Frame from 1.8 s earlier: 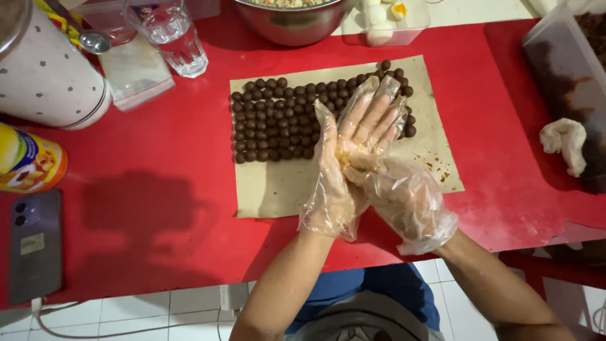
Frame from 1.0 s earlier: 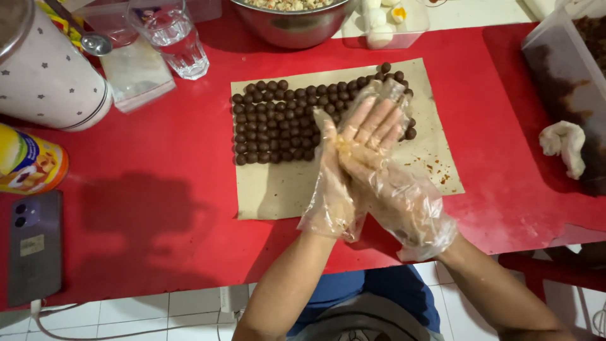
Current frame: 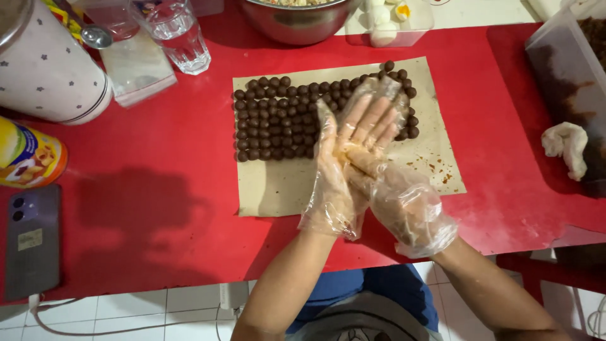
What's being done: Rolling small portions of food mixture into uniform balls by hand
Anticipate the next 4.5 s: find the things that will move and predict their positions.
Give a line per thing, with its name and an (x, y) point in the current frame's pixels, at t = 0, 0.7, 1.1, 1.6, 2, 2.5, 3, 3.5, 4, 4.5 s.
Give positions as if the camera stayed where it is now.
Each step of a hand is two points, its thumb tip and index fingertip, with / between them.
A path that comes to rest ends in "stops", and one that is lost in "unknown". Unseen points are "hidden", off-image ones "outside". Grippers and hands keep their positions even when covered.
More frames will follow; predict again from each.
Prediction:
left hand: (326, 117)/(368, 97) (327, 114)/(374, 96) (328, 116)/(372, 96) (323, 114)/(368, 93) (322, 112)/(379, 89) (307, 112)/(357, 82) (315, 113)/(369, 86) (330, 115)/(385, 92) (319, 108)/(376, 82) (323, 112)/(372, 89)
right hand: (362, 186)/(341, 157) (393, 207)/(357, 158) (373, 194)/(354, 162) (357, 176)/(339, 152) (354, 239)/(343, 164) (357, 240)/(345, 175) (357, 227)/(346, 169) (357, 207)/(344, 158) unknown

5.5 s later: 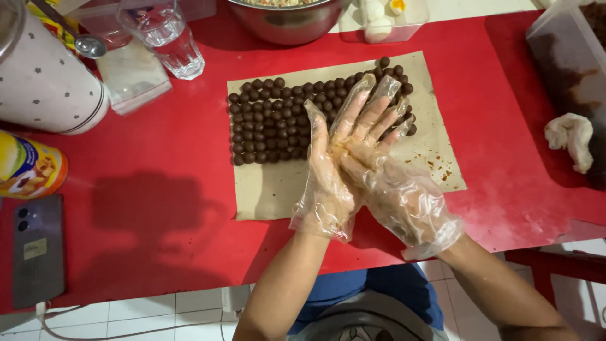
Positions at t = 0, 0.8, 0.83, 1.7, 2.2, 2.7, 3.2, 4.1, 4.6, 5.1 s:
left hand: (316, 115)/(365, 92) (319, 115)/(365, 95) (319, 116)/(365, 95) (325, 116)/(365, 97) (325, 116)/(364, 97) (323, 118)/(360, 96) (321, 120)/(365, 102) (317, 117)/(368, 91) (318, 119)/(360, 96) (331, 120)/(365, 100)
right hand: (368, 193)/(354, 180) (361, 190)/(352, 161) (365, 191)/(356, 162) (361, 196)/(347, 168) (383, 183)/(359, 153) (388, 246)/(350, 156) (372, 191)/(362, 157) (365, 185)/(353, 156) (378, 162)/(375, 139) (363, 170)/(358, 151)

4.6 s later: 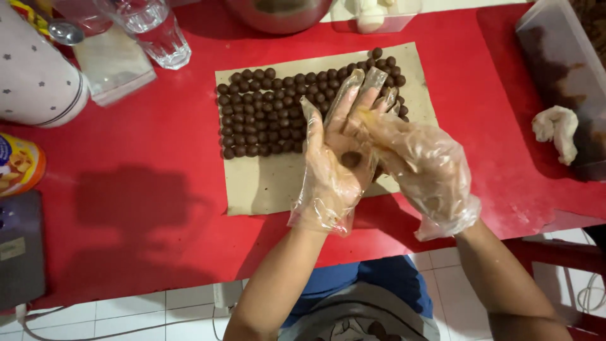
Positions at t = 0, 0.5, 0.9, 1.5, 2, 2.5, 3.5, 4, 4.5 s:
left hand: (310, 111)/(353, 87) (324, 112)/(359, 91) (344, 113)/(366, 95) (332, 107)/(358, 93) (328, 108)/(355, 93) (326, 107)/(355, 90) (321, 108)/(358, 89) (318, 110)/(365, 85) (292, 106)/(339, 71)
right hand: (372, 154)/(369, 131) (356, 162)/(352, 143) (359, 164)/(353, 147) (423, 157)/(417, 145) (409, 164)/(392, 157) (401, 160)/(401, 157) (397, 169)/(375, 143) (336, 184)/(338, 148) (366, 263)/(342, 155)

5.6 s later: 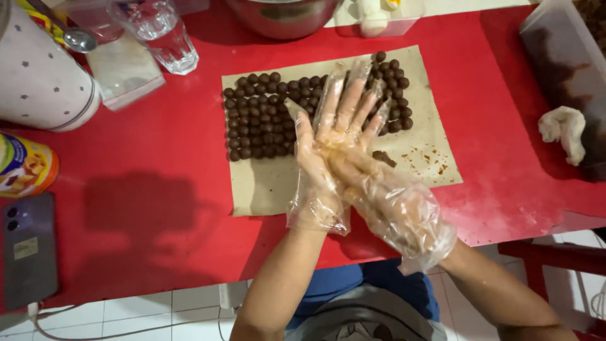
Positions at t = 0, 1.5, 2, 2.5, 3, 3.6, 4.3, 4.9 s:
left hand: (297, 108)/(345, 76) (311, 113)/(358, 88) (315, 113)/(364, 91) (314, 111)/(363, 85) (310, 109)/(359, 83) (313, 112)/(361, 88) (312, 113)/(354, 89) (326, 110)/(365, 91)
right hand: (414, 297)/(355, 189) (413, 272)/(357, 165) (413, 271)/(356, 161) (416, 266)/(360, 154) (418, 266)/(361, 150) (377, 196)/(355, 151) (362, 197)/(351, 153) (355, 183)/(349, 142)

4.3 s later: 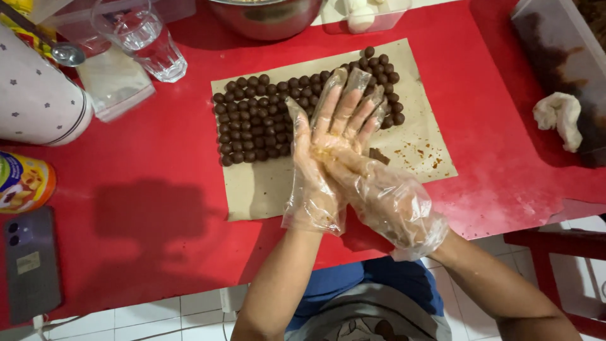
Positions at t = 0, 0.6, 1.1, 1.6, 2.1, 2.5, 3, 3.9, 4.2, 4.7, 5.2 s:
small brown dough ball: hidden hidden hidden hidden hidden hidden hidden (389, 133) (430, 95) (412, 92) (401, 90)
left hand: (300, 115)/(341, 90) (313, 113)/(351, 91) (323, 111)/(359, 97) (309, 114)/(344, 93) (322, 115)/(356, 99) (310, 118)/(350, 94) (314, 120)/(356, 98) (312, 116)/(346, 98) (314, 115)/(346, 101) (302, 114)/(334, 95) (301, 115)/(331, 96)
right hand: (350, 199)/(339, 154) (343, 185)/(336, 144) (341, 187)/(334, 152) (337, 188)/(327, 161) (338, 183)/(324, 164) (343, 178)/(330, 160) (346, 171)/(339, 147) (384, 138)/(383, 111) (436, 117)/(438, 80) (418, 90)/(414, 81) (406, 93)/(401, 79)

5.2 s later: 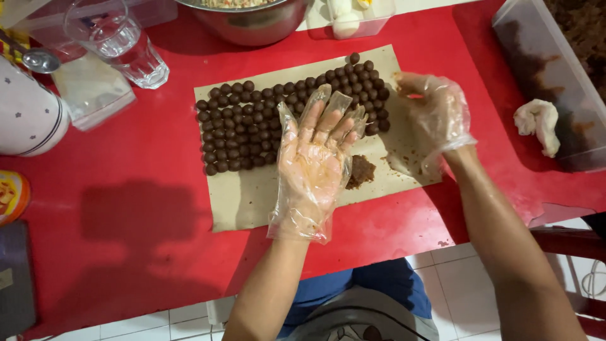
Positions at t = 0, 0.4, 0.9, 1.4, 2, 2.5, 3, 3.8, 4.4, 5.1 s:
small piece of brown dough: hidden hidden hidden hidden hidden hidden hidden (396, 166) (317, 154) hidden
left hand: (287, 123)/(318, 103) (279, 123)/(311, 100) (247, 152)/(282, 127) (228, 208)/(261, 178) (227, 205)/(259, 174) (234, 203)/(262, 177) (237, 203)/(264, 179) (249, 168)/(280, 146) (278, 103)/(325, 82) (271, 114)/(310, 88)
right hand: (394, 99)/(388, 84) (401, 99)/(392, 83) (360, 174)/(360, 146) (367, 173)/(362, 160) (361, 170)/(355, 162) (362, 180)/(365, 157) (362, 191)/(351, 152) (394, 171)/(388, 165) (344, 164)/(318, 125) (317, 154)/(299, 135)

